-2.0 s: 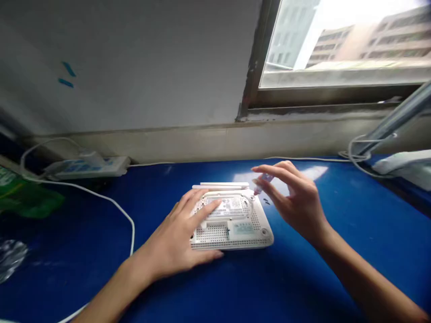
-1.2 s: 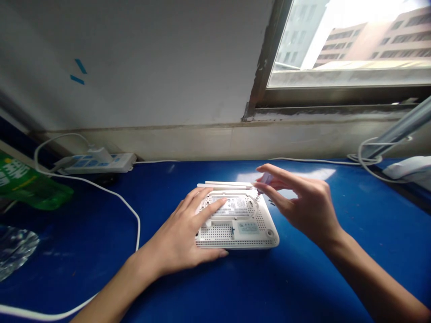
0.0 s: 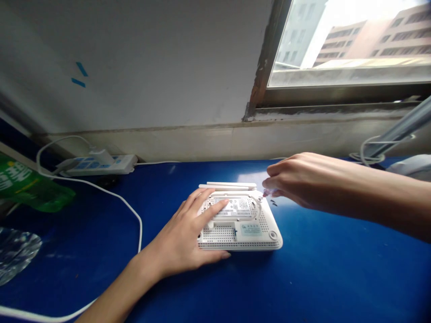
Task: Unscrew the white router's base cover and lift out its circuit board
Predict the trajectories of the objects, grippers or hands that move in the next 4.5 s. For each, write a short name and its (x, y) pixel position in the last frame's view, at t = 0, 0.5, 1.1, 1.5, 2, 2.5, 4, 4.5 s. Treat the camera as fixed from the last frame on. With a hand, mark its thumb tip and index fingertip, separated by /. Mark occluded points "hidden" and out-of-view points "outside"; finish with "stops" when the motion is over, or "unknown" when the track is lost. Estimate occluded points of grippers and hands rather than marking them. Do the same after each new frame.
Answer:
clear-handled screwdriver: (267, 192) (263, 193) (261, 193) (261, 194) (290, 190) (296, 197) (300, 192) (289, 193)
small dark screw: (273, 204) (273, 204) (273, 204) (273, 204) (273, 204) (273, 204) (273, 204) (265, 192)
left hand: (224, 255)/(229, 201) (224, 256)/(228, 201) (225, 254)/(229, 201) (225, 254)/(228, 201) (219, 248)/(227, 200) stops
right hand: (272, 190)/(279, 197) (266, 189)/(275, 195) (268, 193)/(264, 199) (266, 193)/(262, 199) (284, 192)/(281, 192) (289, 197)/(285, 201) (295, 194)/(289, 195) (280, 197)/(273, 195)

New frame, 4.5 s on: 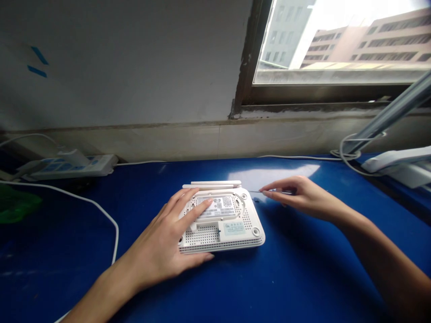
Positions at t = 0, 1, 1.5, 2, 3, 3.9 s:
clear-handled screwdriver: (275, 191) (286, 218) (279, 218) (269, 217) (283, 223) (281, 225)
small dark screw: (250, 191) (258, 232) hidden hidden hidden hidden
right hand: (264, 196)/(259, 194) (281, 229)/(270, 224) unknown

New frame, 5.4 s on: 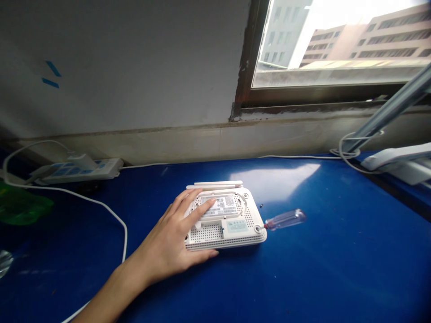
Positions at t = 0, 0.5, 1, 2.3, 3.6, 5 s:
clear-handled screwdriver: (280, 221) (280, 221) (280, 221) (274, 224) (277, 221) (270, 215)

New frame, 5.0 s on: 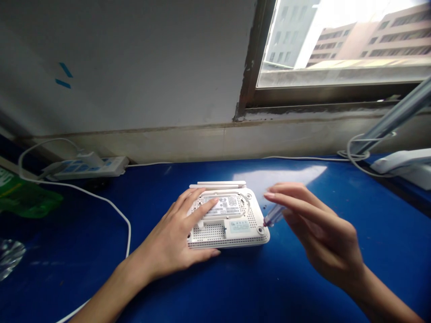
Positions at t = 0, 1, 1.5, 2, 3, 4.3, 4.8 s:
clear-handled screwdriver: (273, 216) (272, 217) (273, 219) (272, 220) (271, 217) (266, 220) (263, 221)
right hand: (280, 215)/(265, 201) (281, 220)/(269, 200) (282, 218)/(269, 204) (279, 222)/(265, 205) (273, 221)/(270, 201) (268, 222)/(265, 202) (262, 229)/(251, 209)

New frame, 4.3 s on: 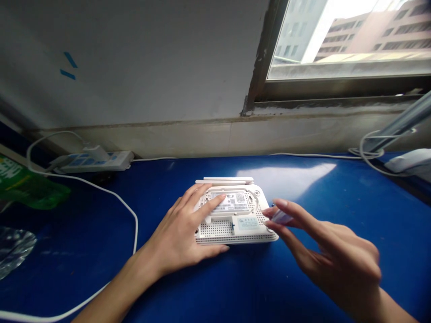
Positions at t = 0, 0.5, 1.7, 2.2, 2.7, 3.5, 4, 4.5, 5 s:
white router: (234, 214) (231, 213) (230, 208) (226, 205) (226, 205) (227, 204) (227, 204) (224, 194) (215, 188)
clear-handled screwdriver: (279, 217) (275, 218) hidden hidden hidden hidden (278, 197) (287, 191) (284, 184)
small dark screw: hidden hidden hidden hidden hidden hidden hidden (274, 205) (256, 201)
left hand: (221, 246)/(224, 196) (215, 244)/(221, 195) (217, 241)/(221, 192) (217, 237)/(218, 189) (216, 235)/(218, 190) (215, 233)/(219, 190) (215, 233)/(218, 188) (224, 199)/(213, 183) (218, 219)/(222, 190)
right hand: (279, 219)/(281, 198) (273, 225)/(263, 206) (275, 210)/(279, 226) unknown

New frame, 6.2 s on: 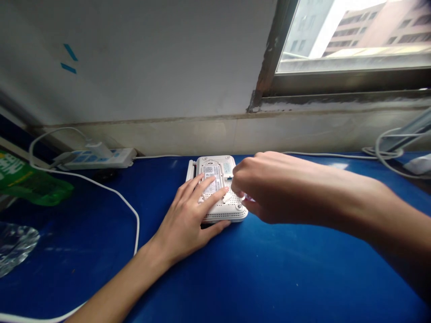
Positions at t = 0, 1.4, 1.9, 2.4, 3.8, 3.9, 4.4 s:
white router: (218, 188) (227, 197) stops
clear-handled screwdriver: (244, 197) (258, 202) (265, 204) (269, 206) (265, 203) stops
left hand: (223, 219)/(226, 189) (223, 238)/(230, 199) stops
right hand: (255, 192)/(257, 202) (255, 204)/(250, 187) (261, 201)/(258, 189) (261, 203)/(255, 190) (272, 194)/(253, 179) (268, 197)/(254, 181) (270, 197)/(252, 183)

